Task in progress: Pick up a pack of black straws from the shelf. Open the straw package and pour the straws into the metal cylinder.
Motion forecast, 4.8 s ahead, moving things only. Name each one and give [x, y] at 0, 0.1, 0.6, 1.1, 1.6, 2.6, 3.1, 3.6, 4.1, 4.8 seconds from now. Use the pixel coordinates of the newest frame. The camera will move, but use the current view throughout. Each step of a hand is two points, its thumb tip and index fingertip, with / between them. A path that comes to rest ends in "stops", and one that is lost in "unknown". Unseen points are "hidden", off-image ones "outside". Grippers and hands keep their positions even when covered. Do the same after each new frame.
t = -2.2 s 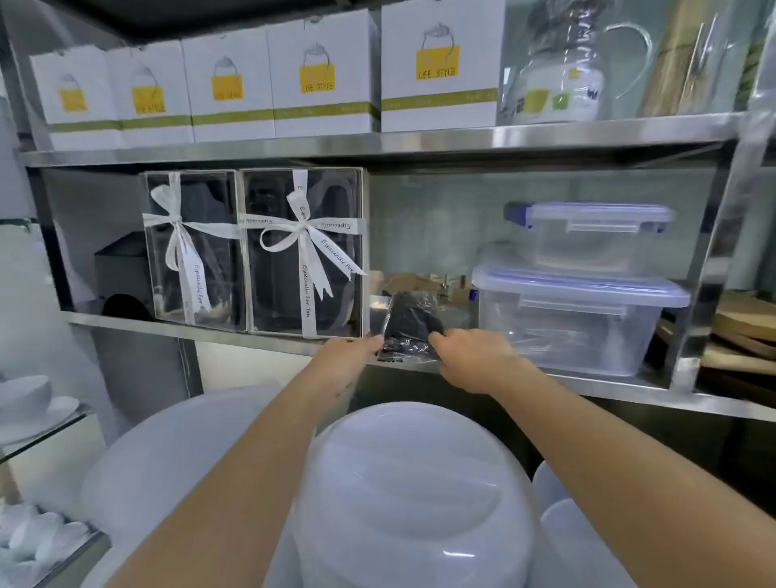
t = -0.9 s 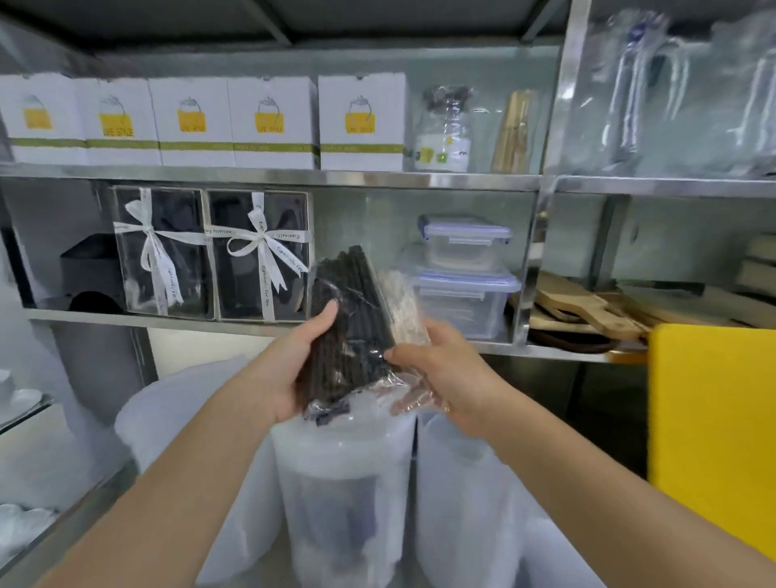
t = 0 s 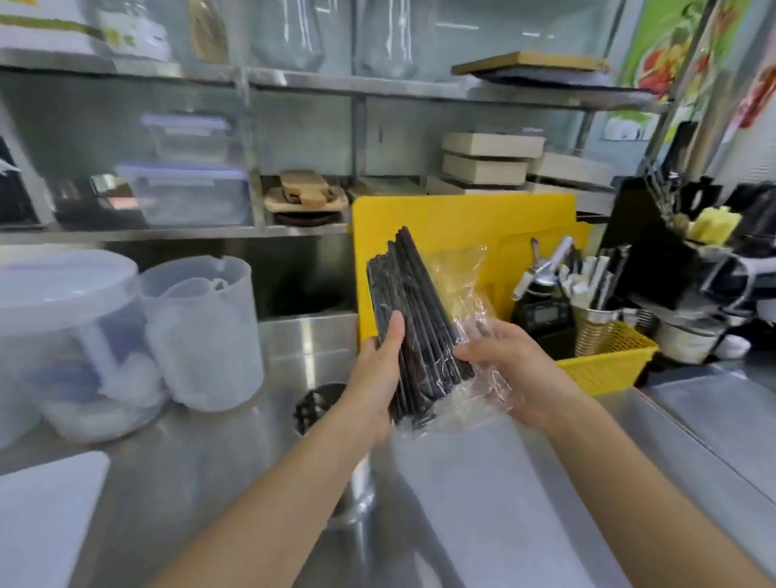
bundle of black straws: [415, 325] [450, 345] [476, 459] [464, 525] [472, 533] [505, 496] [486, 499] [481, 517] [463, 498] [473, 465]
clear plastic straw bag: [439, 339] [473, 356] [492, 483] [491, 524] [485, 537] [521, 474] [495, 471] [482, 487] [499, 471] [519, 554]
left hand: [404, 302]/[405, 328] [437, 325]/[442, 354] [515, 448]/[472, 457] [444, 517]/[406, 496] [454, 512]/[425, 469] [458, 474]/[467, 476] [477, 501]/[441, 482] [482, 510]/[466, 469] [483, 491]/[450, 480] [470, 482]/[442, 461]
right hand: [444, 357]/[444, 341] [481, 378]/[473, 365] [486, 480]/[475, 487] [540, 500]/[557, 500] [483, 485]/[469, 462] [486, 521]/[482, 505] [579, 469]/[582, 471] [537, 468]/[542, 468] [534, 500]/[517, 474] [555, 480]/[564, 484]

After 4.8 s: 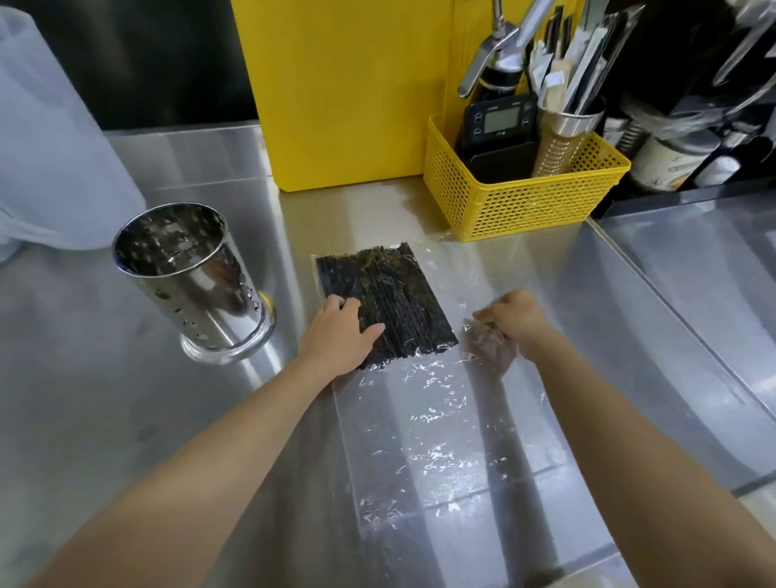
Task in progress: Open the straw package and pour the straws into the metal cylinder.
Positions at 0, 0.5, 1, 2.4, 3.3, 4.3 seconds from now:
bundle of black straws: [388, 303] [383, 295] [381, 286] [430, 272] [391, 238] [408, 176]
clear plastic straw bag: [424, 382] [455, 353] [400, 333] [353, 218] [350, 123] [352, 50]
left hand: [380, 320]/[357, 300] [371, 287]/[354, 283] [405, 205]/[397, 249] [406, 294]/[410, 297] [279, 225]/[297, 218] [261, 192]/[275, 203]
right hand: [475, 316]/[484, 320] [448, 254]/[470, 252] [429, 228]/[435, 229] [454, 215]/[449, 223] [502, 117]/[495, 138] [484, 168]/[482, 150]

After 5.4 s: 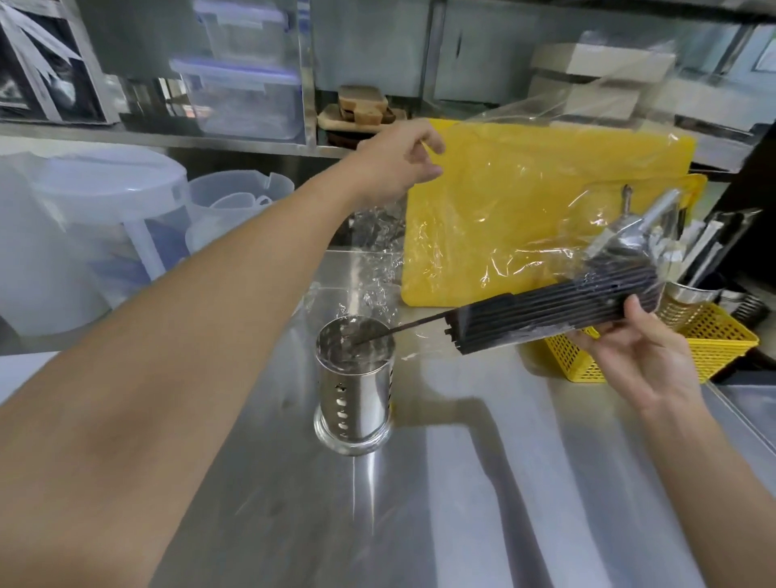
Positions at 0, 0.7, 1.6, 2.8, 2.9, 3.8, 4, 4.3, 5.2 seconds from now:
bundle of black straws: [552, 309] [543, 279] [514, 275] [468, 284] [462, 288] [433, 295] [426, 295] [413, 293] [393, 294]
clear plastic straw bag: [515, 224] [480, 212] [459, 199] [439, 192] [438, 192] [423, 183] [418, 178] [410, 170] [368, 159]
left hand: [443, 170]/[441, 147] [400, 161]/[403, 158] [364, 157]/[367, 160] [332, 179]/[333, 176] [333, 181]/[332, 179] [307, 177]/[308, 179] [299, 172]/[300, 173] [285, 178]/[287, 182] [254, 169]/[253, 176]
right hand: [623, 300]/[614, 269] [592, 261]/[589, 244] [633, 218]/[592, 226] [592, 177]/[584, 183] [586, 177]/[584, 183] [574, 165]/[571, 166] [567, 157]/[565, 159] [564, 142]/[548, 154] [518, 134]/[498, 150]

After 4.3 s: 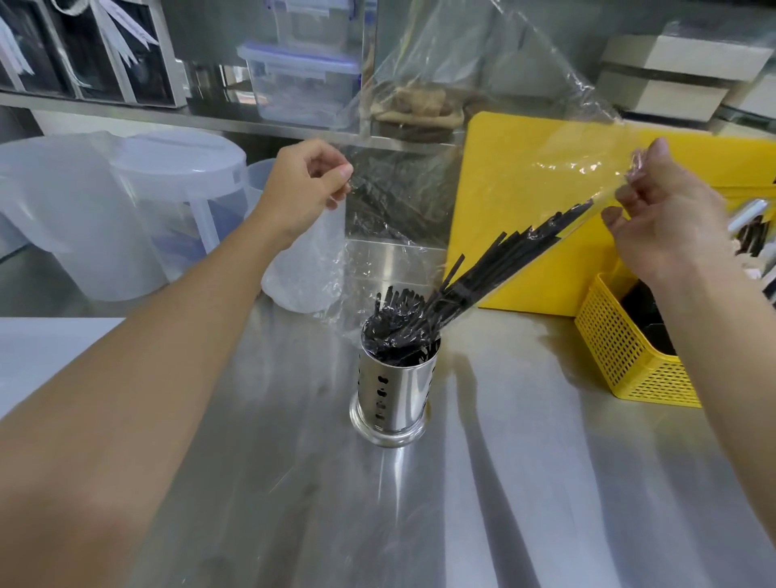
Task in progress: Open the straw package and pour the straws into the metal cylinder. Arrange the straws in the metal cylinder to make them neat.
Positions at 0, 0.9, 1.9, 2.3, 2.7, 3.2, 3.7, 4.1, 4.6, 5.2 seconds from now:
bundle of black straws: [461, 291] [441, 291] [404, 323] [404, 323] [404, 323] [404, 323] [404, 323] [404, 323] [404, 323] [405, 317]
clear plastic straw bag: [479, 164] [438, 151] [460, 117] [533, 91] [732, 136] [578, 419] [546, 500] [535, 458] stops
left hand: [347, 167]/[350, 170] [320, 156]/[320, 163] [311, 77]/[305, 77] outside/[396, 2] [591, 76]/[598, 63] [497, 357]/[521, 359] [460, 455]/[473, 452] [494, 425]/[510, 414] [379, 293]/[372, 277] [416, 317]/[415, 271]
right hand: [648, 143]/[627, 154] [598, 132]/[574, 148] [663, 8]/[654, 41] outside outside [747, 496]/[751, 498] outside [626, 442]/[614, 430] [419, 355]/[439, 329] [417, 326]/[420, 317]

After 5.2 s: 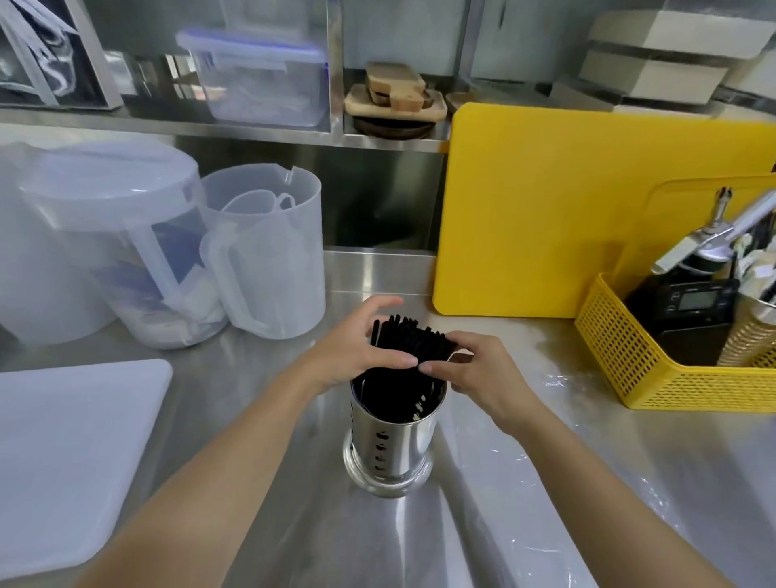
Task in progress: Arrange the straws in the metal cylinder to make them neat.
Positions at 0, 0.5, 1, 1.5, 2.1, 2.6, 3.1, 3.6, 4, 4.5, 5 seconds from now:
bundle of black straws: [403, 354] [399, 355] [395, 356] [387, 360] [467, 267] [425, 329] [397, 373] [399, 398] [406, 409] [401, 417] [393, 421]
left hand: [417, 356]/[410, 298] [420, 365]/[424, 326] [412, 355]/[411, 325] [405, 354]/[405, 324] [368, 255]/[366, 230] [479, 288]/[461, 314] [462, 354]/[453, 344] [443, 358]/[472, 351] [445, 366]/[467, 356] [447, 363]/[463, 374] [446, 384]/[471, 383]
right hand: [418, 366]/[422, 357] [417, 358]/[429, 356] [404, 366]/[417, 353] [400, 345]/[411, 349] [497, 175]/[490, 193] [434, 211]/[457, 220] [430, 293]/[453, 327] [420, 314]/[417, 328] [419, 328]/[424, 343] [414, 340]/[414, 350] [432, 321]/[446, 330]

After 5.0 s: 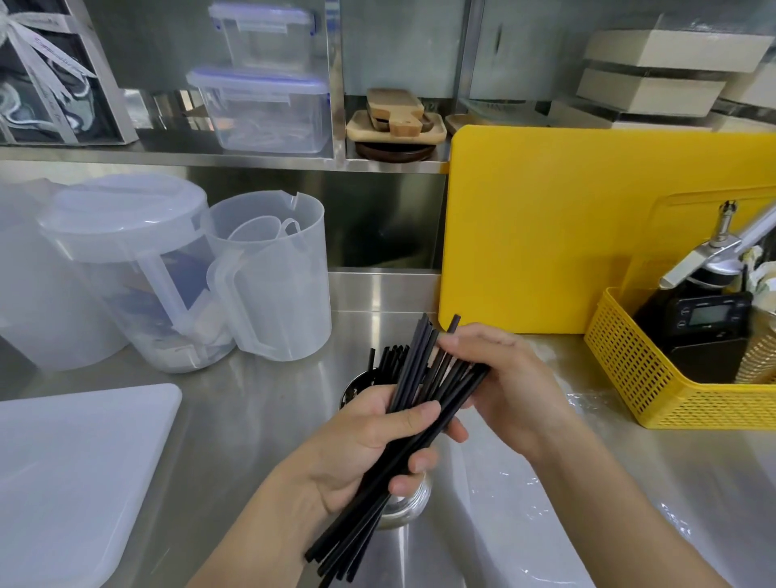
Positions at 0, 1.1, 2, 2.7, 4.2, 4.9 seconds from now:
bundle of black straws: [395, 449] [390, 456] [388, 412] [361, 398] [404, 402] [391, 392]
single black straw: hidden [479, 379] [527, 287] [506, 353] hidden hidden
left hand: [447, 411]/[472, 409] [444, 400]/[462, 418] [402, 315]/[400, 347] [398, 319]/[390, 338] [455, 392]/[425, 340] [393, 399]/[377, 339]
right hand: [432, 346]/[446, 355] [432, 361]/[449, 368] [531, 296]/[516, 308] [509, 319]/[477, 332] [461, 344]/[446, 347] [386, 369]/[380, 325]

